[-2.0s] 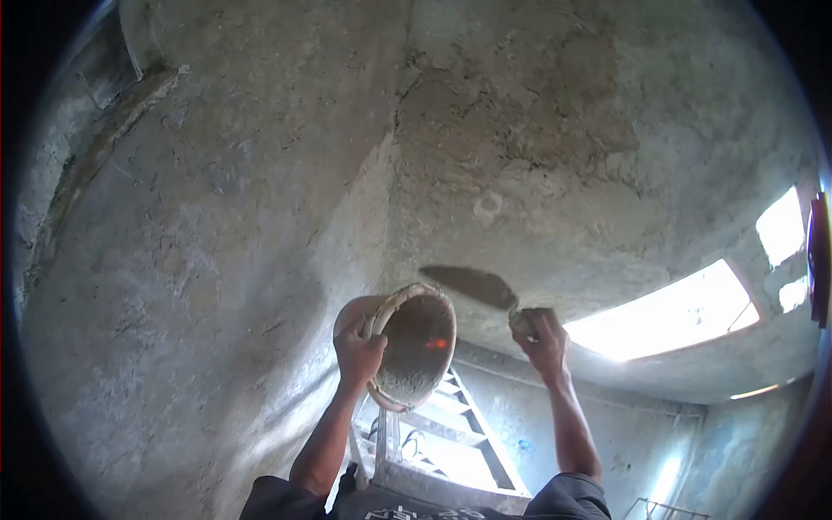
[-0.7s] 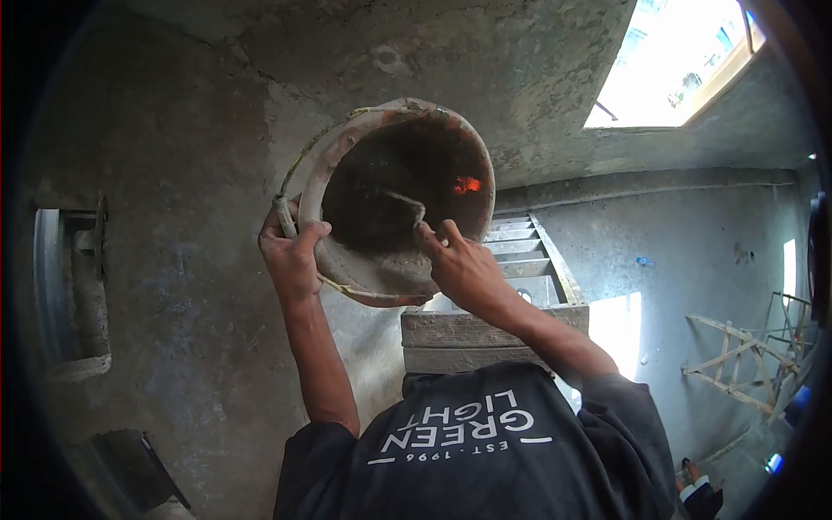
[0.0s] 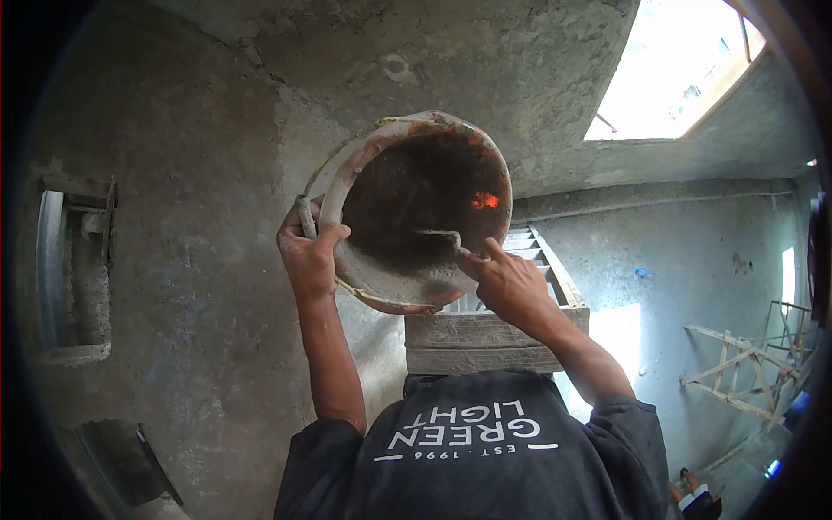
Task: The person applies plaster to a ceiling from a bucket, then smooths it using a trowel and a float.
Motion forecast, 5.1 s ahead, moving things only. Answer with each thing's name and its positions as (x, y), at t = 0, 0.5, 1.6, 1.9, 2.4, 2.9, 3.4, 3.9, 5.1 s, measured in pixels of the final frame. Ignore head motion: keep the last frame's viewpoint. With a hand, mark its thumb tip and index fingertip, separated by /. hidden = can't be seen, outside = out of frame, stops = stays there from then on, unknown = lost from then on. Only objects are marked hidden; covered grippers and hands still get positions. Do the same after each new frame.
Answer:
plaster-coated plastic bucket: (413, 212) (410, 215) (405, 219) (400, 221) (398, 215) (421, 176) (399, 146) (358, 97) (365, 151)
pointed metal trowel: (435, 234) (443, 230) (442, 220) (457, 225) (461, 221) (432, 217) (440, 146) (394, 45) outside
left hand: (342, 227)/(332, 222) (341, 232)/(331, 226) (351, 215)/(342, 201) (356, 205)/(345, 178) (367, 191)/(361, 168) (371, 149)/(363, 122) (342, 158)/(338, 150) (321, 119)/(316, 118) (337, 156)/(336, 158)
right hand: (490, 281)/(465, 253) (491, 282)/(471, 252) (493, 250)/(493, 259) (497, 251)/(508, 231) (497, 246)/(499, 218) (479, 254)/(485, 231) (491, 182)/(494, 158) (436, 69)/(435, 60) (404, 8)/(413, 6)

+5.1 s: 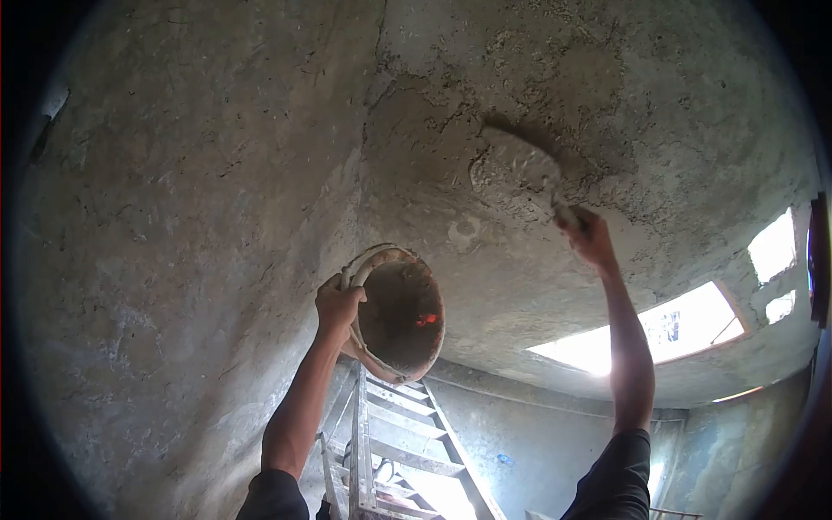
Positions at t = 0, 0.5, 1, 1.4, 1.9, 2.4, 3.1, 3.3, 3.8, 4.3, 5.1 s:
plaster-coated plastic bucket: (395, 315) (391, 323) (394, 321) (393, 335) (394, 342) (397, 344) (396, 349) (382, 351) (375, 367) (433, 377) (509, 483)
pointed metal trowel: (530, 164) (501, 177) (495, 196) (569, 107) (604, 113) (524, 205) (539, 186) (593, 152) (590, 154) (495, 393) (475, 428)
left hand: (361, 294)/(357, 292) (370, 303)/(366, 300) (369, 302)/(364, 298) (374, 316)/(369, 311) (374, 323)/(369, 314) (376, 326)/(373, 314) (373, 331)/(362, 324) (362, 339)/(348, 329) (348, 345)/(334, 332) (397, 362)/(378, 343) (489, 478)/(507, 448)
right hand: (558, 220)/(559, 219) (531, 226)/(536, 226) (530, 237)/(536, 228) (590, 189)/(593, 187) (596, 183)/(602, 177) (551, 255)/(557, 246) (564, 235)/(576, 232) (597, 222)/(600, 228) (591, 231)/(597, 235) (516, 458)/(525, 436) (491, 457)/(501, 444)

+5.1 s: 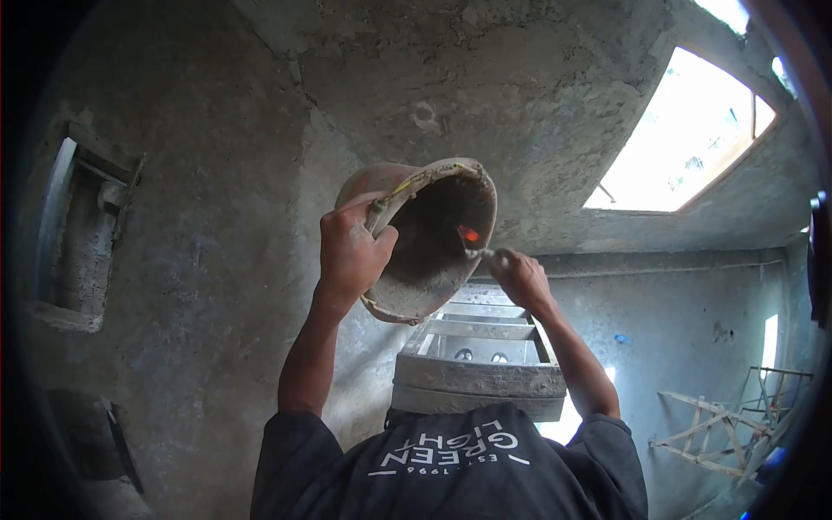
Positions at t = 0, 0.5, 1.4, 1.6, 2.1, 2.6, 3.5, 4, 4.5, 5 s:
plaster-coated plastic bucket: (421, 238) (448, 260) (445, 193) (445, 182) (436, 157) (430, 169) (419, 215) (422, 223) stops
pointed metal trowel: (460, 244) (451, 267) (477, 196) (477, 180) (459, 114) (454, 49) (463, 65) (464, 46) (475, 59) (476, 53)
left hand: (385, 227)/(385, 197) (421, 228)/(434, 197) (392, 198)/(388, 192) (396, 186)/(394, 183) (392, 166)/(390, 165) (392, 173)/(392, 172) (389, 216)/(388, 221) (392, 222)/(390, 227) stops
right hand: (488, 269)/(499, 257) (483, 289)/(482, 274) (517, 240)/(521, 220) (509, 224)/(516, 204) (496, 154)/(498, 139) (503, 58)/(505, 66) (500, 92)/(503, 77) (502, 76)/(506, 58) (512, 93)/(513, 74) (517, 84)/(516, 64)

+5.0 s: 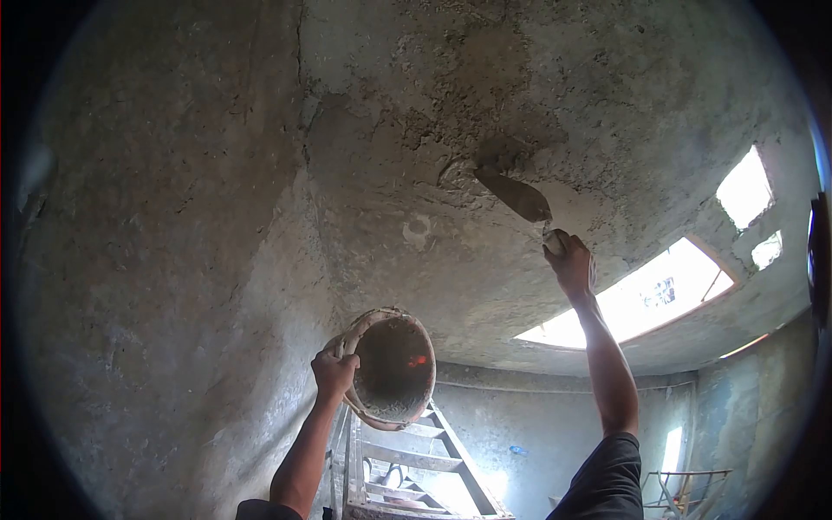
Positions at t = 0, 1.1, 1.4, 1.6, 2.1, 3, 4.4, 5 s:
plaster-coated plastic bucket: (386, 368) (386, 374) (378, 373) (367, 374) (370, 378) (375, 385) (376, 390) (377, 392)
pointed metal trowel: (520, 198) (564, 178) (495, 314) (512, 355) (459, 212) (463, 173) (474, 230) (479, 221)
left hand: (353, 359)/(348, 360) (355, 365)/(349, 364) (346, 366)/(341, 366) (337, 363)/(332, 365) (339, 370)/(333, 372) (346, 378)/(339, 378) (351, 384)/(343, 384) (352, 385)/(345, 384)
right hand: (547, 251)/(555, 230) (573, 239)/(590, 223) (512, 356)/(520, 343) (513, 378)/(517, 369) (488, 261)/(497, 251) (494, 207)/(510, 209) (507, 263)/(512, 251) (509, 258)/(515, 244)

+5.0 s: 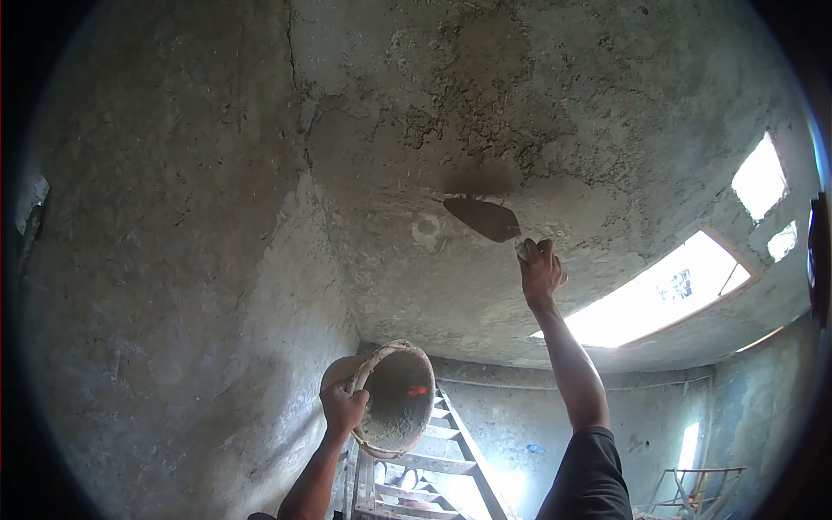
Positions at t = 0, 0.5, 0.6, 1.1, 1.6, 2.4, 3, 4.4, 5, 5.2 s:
plaster-coated plastic bucket: (386, 398) (380, 400) (379, 400) (380, 403) (382, 404) (381, 409) (377, 407) (403, 448) (434, 497) (444, 500)
pointed metal trowel: (489, 220) (517, 258) (506, 248) (482, 256) (512, 235) (468, 278) (488, 240) (423, 430) (425, 440) (431, 440)
left hand: (361, 391)/(354, 390) (355, 394)/(348, 393) (358, 395)/(351, 394) (354, 400)/(348, 400) (358, 401)/(351, 400) (359, 405)/(352, 403) (355, 404)/(347, 404) (341, 455)/(333, 439) (388, 502)/(396, 480) (398, 508)/(409, 488)
right hand: (521, 257)/(527, 242) (523, 298)/(537, 289) (516, 293)/(530, 283) (499, 301)/(508, 288) (509, 277)/(522, 270) (489, 312)/(496, 302) (503, 287)/(512, 278) (450, 494)/(451, 467) (454, 462)/(464, 445) (460, 463)/(468, 447)

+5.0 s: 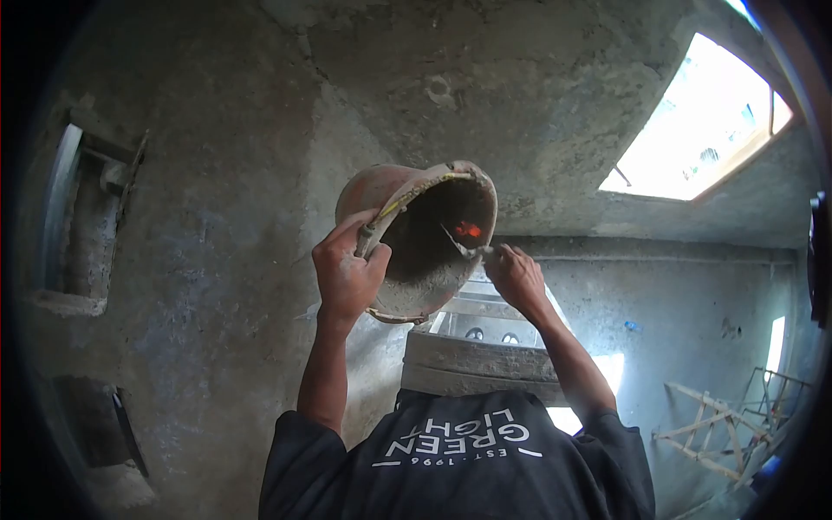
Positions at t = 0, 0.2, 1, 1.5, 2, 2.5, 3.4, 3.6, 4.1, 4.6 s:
plaster-coated plastic bucket: (421, 239) (427, 238) (480, 233) (454, 208) (448, 177) (453, 166) (442, 204) (445, 207) stops
pointed metal trowel: (458, 244) (458, 238) (434, 251) (451, 232) (489, 160) (494, 24) (499, 5) outside outside (485, 17)
left hand: (378, 243)/(378, 214) (382, 242)/(384, 214) (446, 205)/(462, 175) (396, 185)/(391, 175) (399, 176)/(398, 175) (421, 165)/(421, 170) (412, 201)/(409, 203) (418, 204)/(414, 205) stops
right hand: (490, 265)/(498, 248) (491, 261)/(497, 245) (469, 273)/(472, 263) (492, 269)/(493, 269) (508, 211)/(517, 201) (543, 55)/(544, 59) (533, 37)/(546, 41) (537, 27)/(550, 33) (537, 28)/(550, 29) (518, 47)/(537, 50)

